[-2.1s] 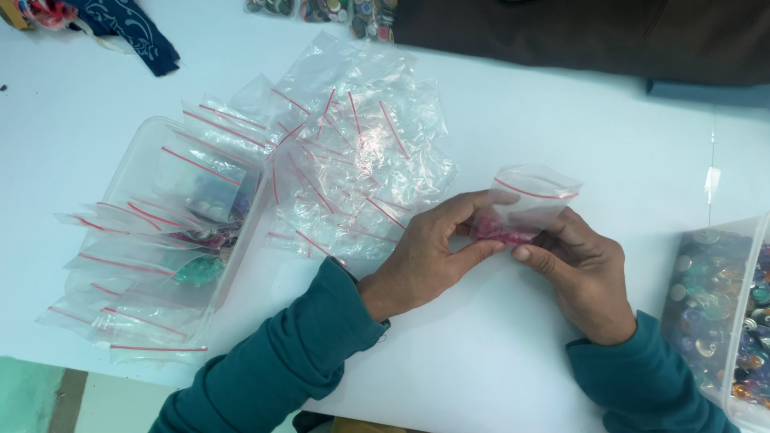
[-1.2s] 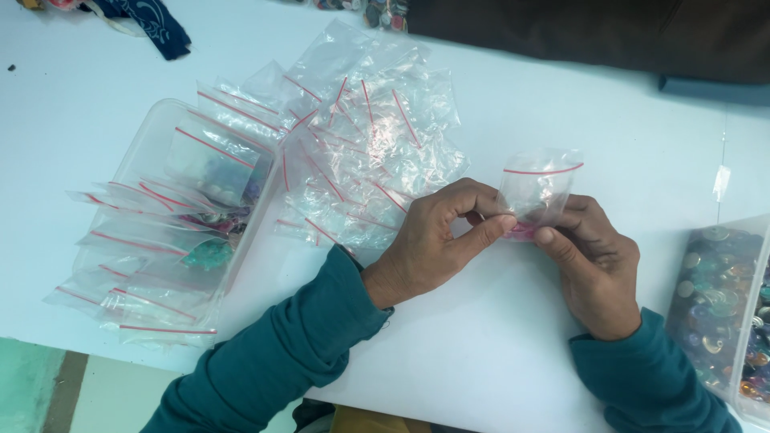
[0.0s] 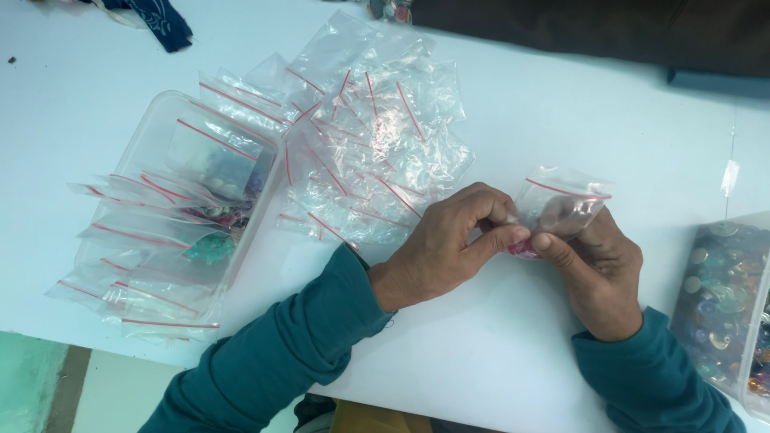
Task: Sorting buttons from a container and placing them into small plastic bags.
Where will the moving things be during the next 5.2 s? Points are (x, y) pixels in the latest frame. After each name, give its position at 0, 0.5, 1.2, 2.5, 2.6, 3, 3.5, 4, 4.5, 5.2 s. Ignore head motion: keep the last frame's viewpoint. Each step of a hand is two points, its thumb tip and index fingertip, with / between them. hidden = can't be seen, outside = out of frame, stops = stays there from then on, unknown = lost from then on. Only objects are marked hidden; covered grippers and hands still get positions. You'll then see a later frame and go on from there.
small zip bag of pink buttons: (551, 216) (554, 220) (549, 223) (532, 211) (532, 209) (532, 217) (543, 221) stops
left hand: (519, 235)/(508, 230) (521, 240)/(509, 235) (524, 243)/(517, 239) (523, 229)/(513, 224) (522, 226)/(513, 223) (518, 220)/(514, 213) (526, 238)/(513, 236) (527, 242)/(515, 235) (518, 217)/(515, 211) (517, 221)/(513, 220)
right hand: (539, 238)/(538, 247) (549, 235)/(544, 225) (546, 239)/(545, 229) (524, 235)/(526, 231) (524, 235)/(526, 231) (514, 238)/(517, 239) (543, 241)/(550, 234) (563, 235)/(571, 234) (577, 228)/(577, 221) (583, 225)/(587, 226)

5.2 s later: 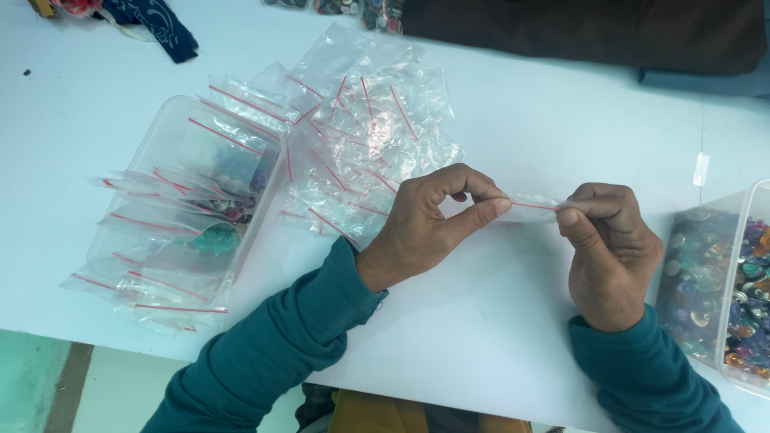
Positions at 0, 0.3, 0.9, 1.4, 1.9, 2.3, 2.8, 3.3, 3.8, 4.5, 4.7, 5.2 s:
small zip bag of pink buttons: (529, 209) (532, 224) (530, 218) (533, 225) (520, 212) (515, 212) (481, 198) (95, 226) (84, 229) (128, 232) (106, 242) (141, 246)
left hand: (503, 206)/(500, 206) (518, 225)/(508, 224) (516, 222)/(511, 221) (514, 218)/(513, 212) (499, 212)/(498, 208) (500, 197)/(504, 186) (208, 427)/(201, 419) (45, 302)/(61, 260) (60, 314)/(45, 291) (128, 298)/(105, 265) (137, 288)/(127, 269) (96, 305)/(28, 266)
right hand: (565, 212)/(569, 213) (555, 227)/(555, 212) (564, 220)/(570, 218) (509, 240)/(518, 227) (513, 232)/(513, 208) (520, 209)/(525, 206) (494, 198)/(488, 196) (101, 235)/(98, 224) (71, 219)/(76, 211) (121, 221)/(124, 209) (105, 232)/(123, 229) (154, 247)/(148, 240)

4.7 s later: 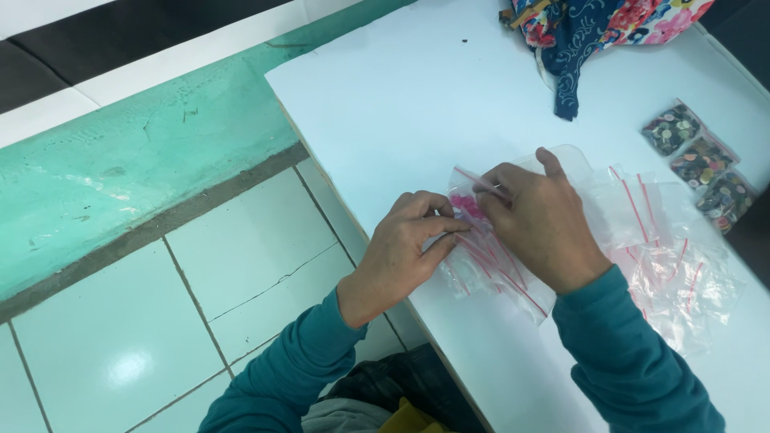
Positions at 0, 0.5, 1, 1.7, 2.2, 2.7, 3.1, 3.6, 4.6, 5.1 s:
small zip bag of pink buttons: (474, 196) (465, 209) (487, 217) hidden hidden hidden hidden hidden hidden hidden
left hand: (457, 238)/(471, 223) (436, 227)/(458, 181) (499, 241)/(532, 211) outside outside outside outside outside outside outside
right hand: (486, 193)/(491, 200) (483, 221)/(469, 208) (622, 293)/(622, 238) outside outside outside outside outside outside outside

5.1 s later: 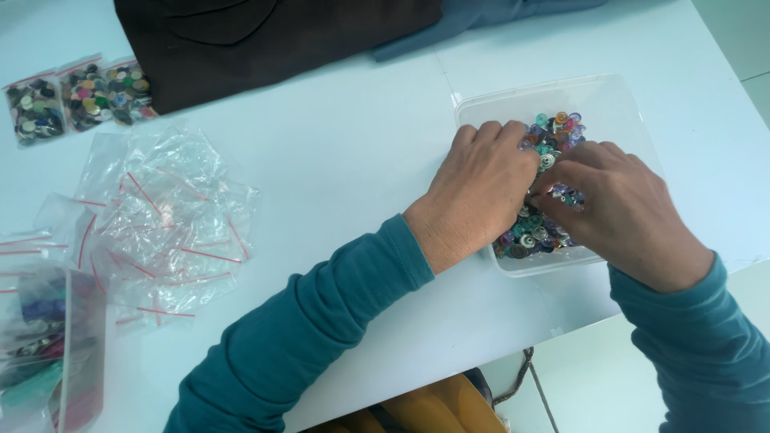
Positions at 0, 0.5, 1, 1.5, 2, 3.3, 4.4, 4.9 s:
dark brown shank button: hidden (333, 187) (323, 195) (314, 201) stops
dark brown shank button: hidden (348, 202) (343, 184) stops
dark brown shank button: hidden hidden hidden hidden hidden (344, 214) (326, 227) (326, 227)
dark brown shank button: hidden hidden hidden hidden hidden (431, 209) (347, 206) (347, 206)
left hand: (512, 178)/(520, 182) (321, 185)/(320, 190) (306, 193)/(305, 179) (504, 180)/(514, 178) (513, 172)/(527, 169) (334, 221)/(331, 221) (462, 207)/(460, 197) (511, 191)/(514, 202)
right hand: (541, 204)/(542, 191) (355, 207)/(354, 199) (354, 191)/(347, 180) (557, 184)/(556, 170) (566, 180)/(542, 173) (439, 218)/(429, 211) (515, 201)/(498, 190) (542, 201)/(529, 189)

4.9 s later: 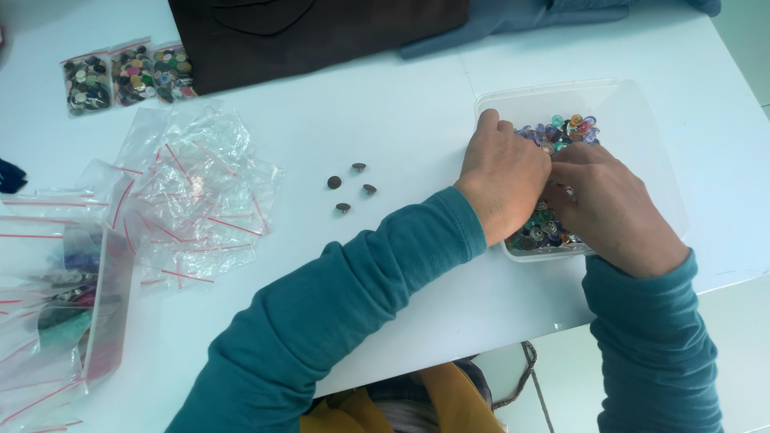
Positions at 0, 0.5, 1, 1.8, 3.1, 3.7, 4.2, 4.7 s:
dark brown shank button: hidden hidden hidden (345, 232) (333, 222) stops
dark brown shank button: hidden hidden hidden (367, 226) (364, 203) stops
left hand: (520, 181)/(523, 193) (499, 165)/(508, 181) (509, 152)/(508, 156) (331, 239)/(329, 235) (512, 199)/(522, 199) (500, 194)/(516, 188) (497, 175)/(511, 173) (496, 168)/(497, 172)
right hand: (550, 193)/(538, 181) (541, 208)/(538, 187) (531, 209)/(538, 194) (371, 223)/(366, 222) (564, 201)/(555, 186) (562, 190)/(556, 183) (550, 188)/(549, 174) (514, 213)/(516, 190)

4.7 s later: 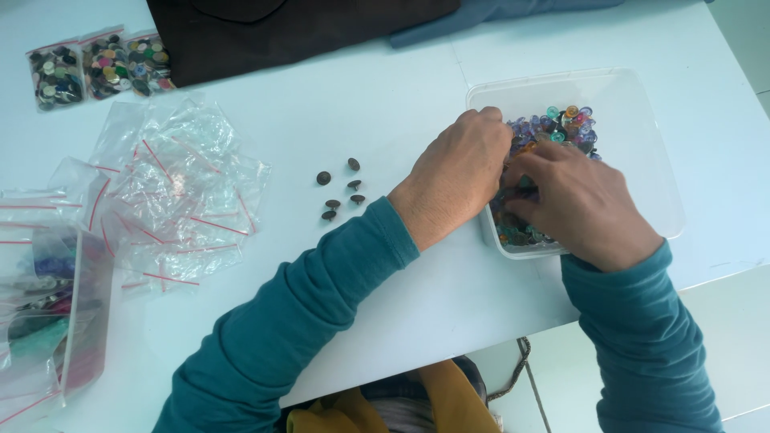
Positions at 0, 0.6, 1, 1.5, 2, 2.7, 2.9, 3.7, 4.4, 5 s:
dark brown shank button: hidden hidden hidden hidden (502, 164) (336, 249) (335, 246) (332, 238) stops
left hand: (494, 160)/(495, 164) (495, 153)/(499, 158) (499, 153)/(498, 155) (499, 148)/(502, 150) (495, 165)/(489, 160) (328, 249)/(326, 242) (327, 245)/(325, 236) (521, 221)/(521, 209) (520, 136)/(523, 151) (530, 129)/(532, 145)
right hand: (512, 206)/(513, 183) (499, 203)/(492, 179) (519, 164)/(538, 169) (502, 181)/(505, 162) (500, 188)/(507, 178) (363, 232)/(363, 231) (367, 235)/(362, 227) (590, 199)/(571, 179) (553, 183)/(555, 178) (577, 178)/(577, 175)

